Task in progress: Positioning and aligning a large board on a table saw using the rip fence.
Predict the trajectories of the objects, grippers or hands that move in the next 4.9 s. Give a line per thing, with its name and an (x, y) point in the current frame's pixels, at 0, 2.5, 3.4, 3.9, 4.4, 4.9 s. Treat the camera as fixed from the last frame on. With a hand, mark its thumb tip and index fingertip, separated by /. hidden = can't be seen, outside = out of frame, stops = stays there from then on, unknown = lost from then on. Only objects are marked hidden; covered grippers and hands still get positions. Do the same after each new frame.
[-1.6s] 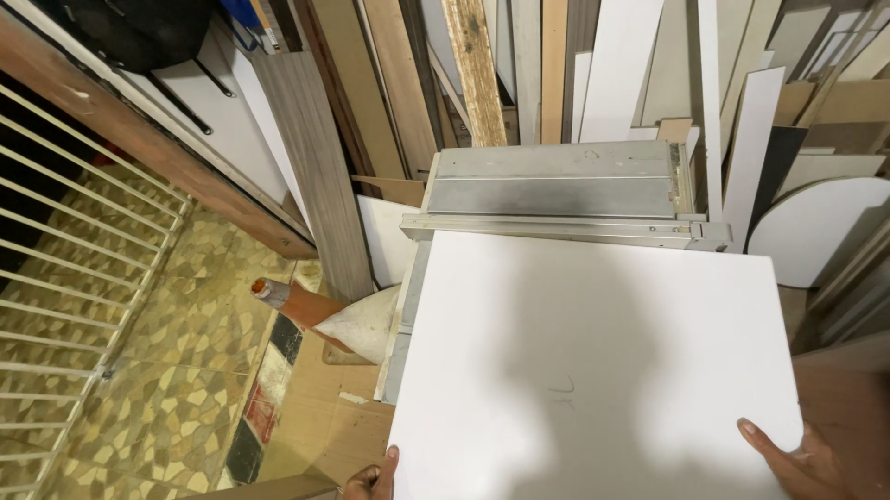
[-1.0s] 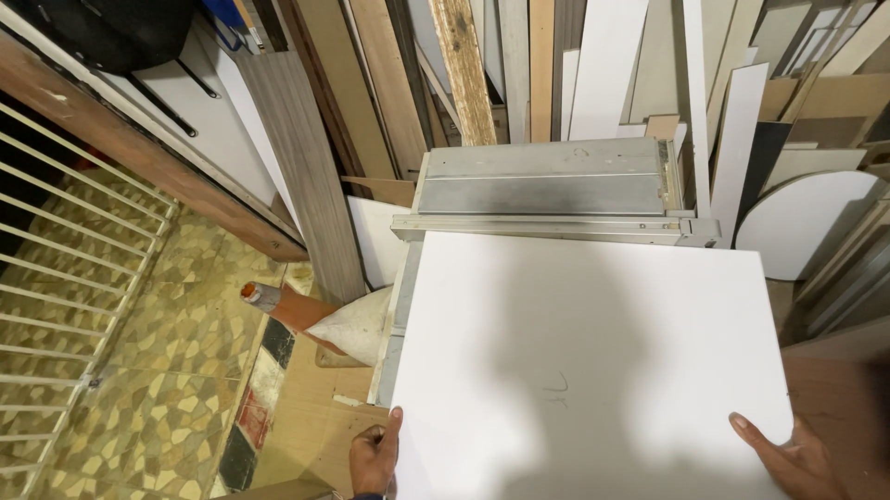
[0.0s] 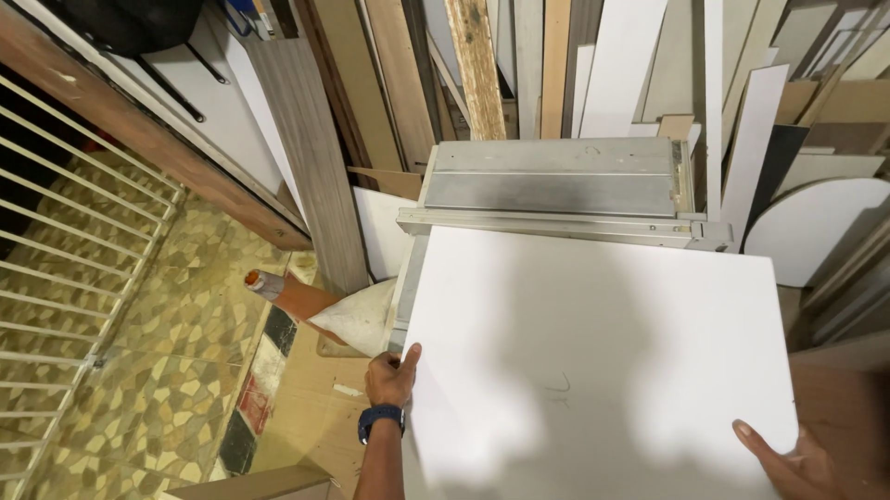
right hand: (738, 426)/(760, 417) (812, 406)/(813, 389) (736, 421)/(753, 416) stops

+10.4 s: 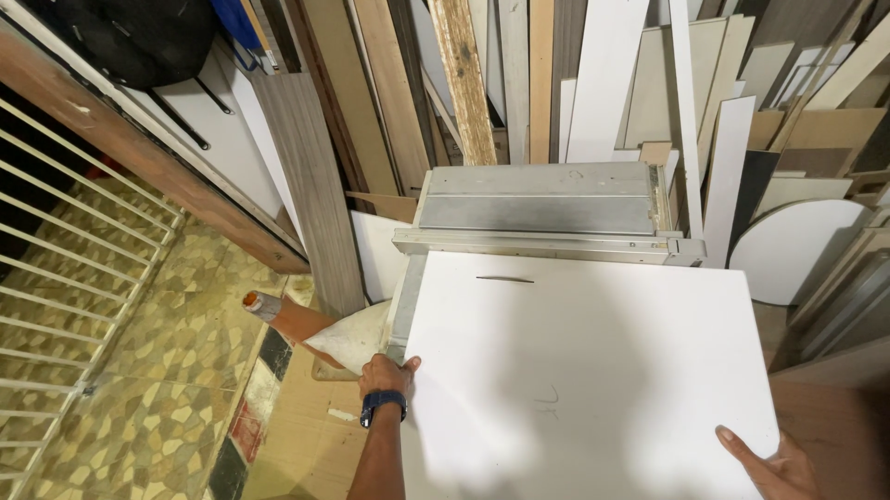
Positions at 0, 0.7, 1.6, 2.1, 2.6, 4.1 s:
right hand: (719, 429)/(739, 425) (719, 429)/(739, 423) (719, 430)/(741, 425) (722, 431)/(743, 427) (733, 416)/(771, 433) (736, 415)/(763, 427)

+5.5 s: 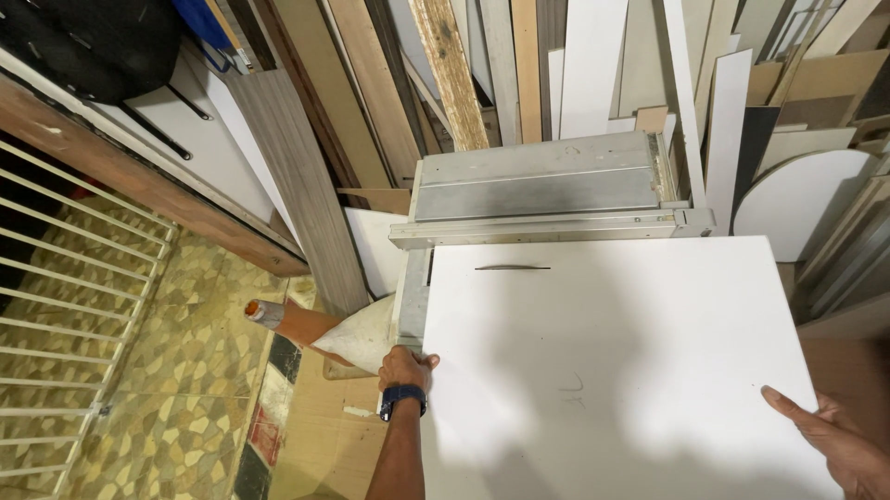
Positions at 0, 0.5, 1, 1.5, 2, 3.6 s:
right hand: (766, 388)/(816, 415) (768, 390)/(805, 398) (770, 388)/(770, 400) (772, 389)/(784, 405) (774, 390)/(800, 403) (779, 392)/(806, 413)

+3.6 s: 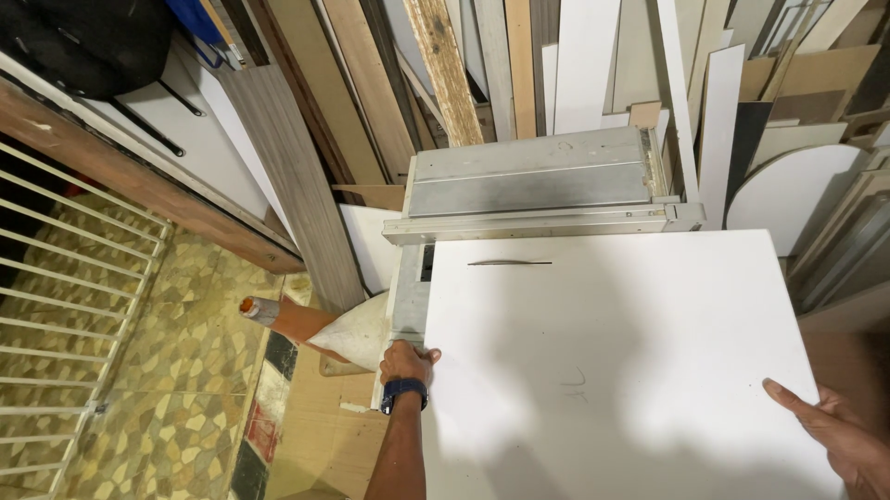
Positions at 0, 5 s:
large white board: (612, 371) (603, 337)
left hand: (436, 356)/(424, 366) (442, 351)/(417, 347)

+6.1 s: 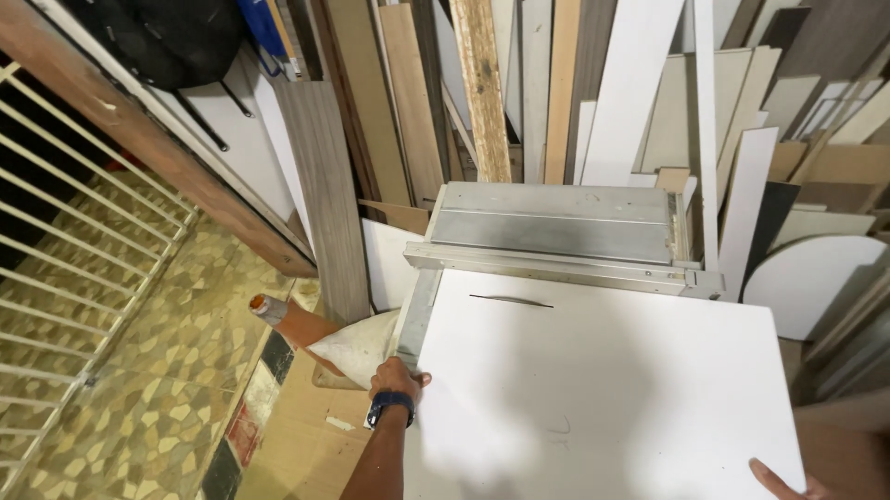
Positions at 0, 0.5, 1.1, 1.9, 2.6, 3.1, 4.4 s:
large white board: (598, 410) (590, 414) (581, 410) (570, 411) (557, 410) (552, 406) (533, 415)
left hand: (429, 380)/(402, 375) (422, 379)/(406, 384) (415, 375)/(400, 379) (405, 372)/(392, 381) (397, 370)/(384, 379) (391, 367)/(379, 379) (526, 407)/(489, 370)

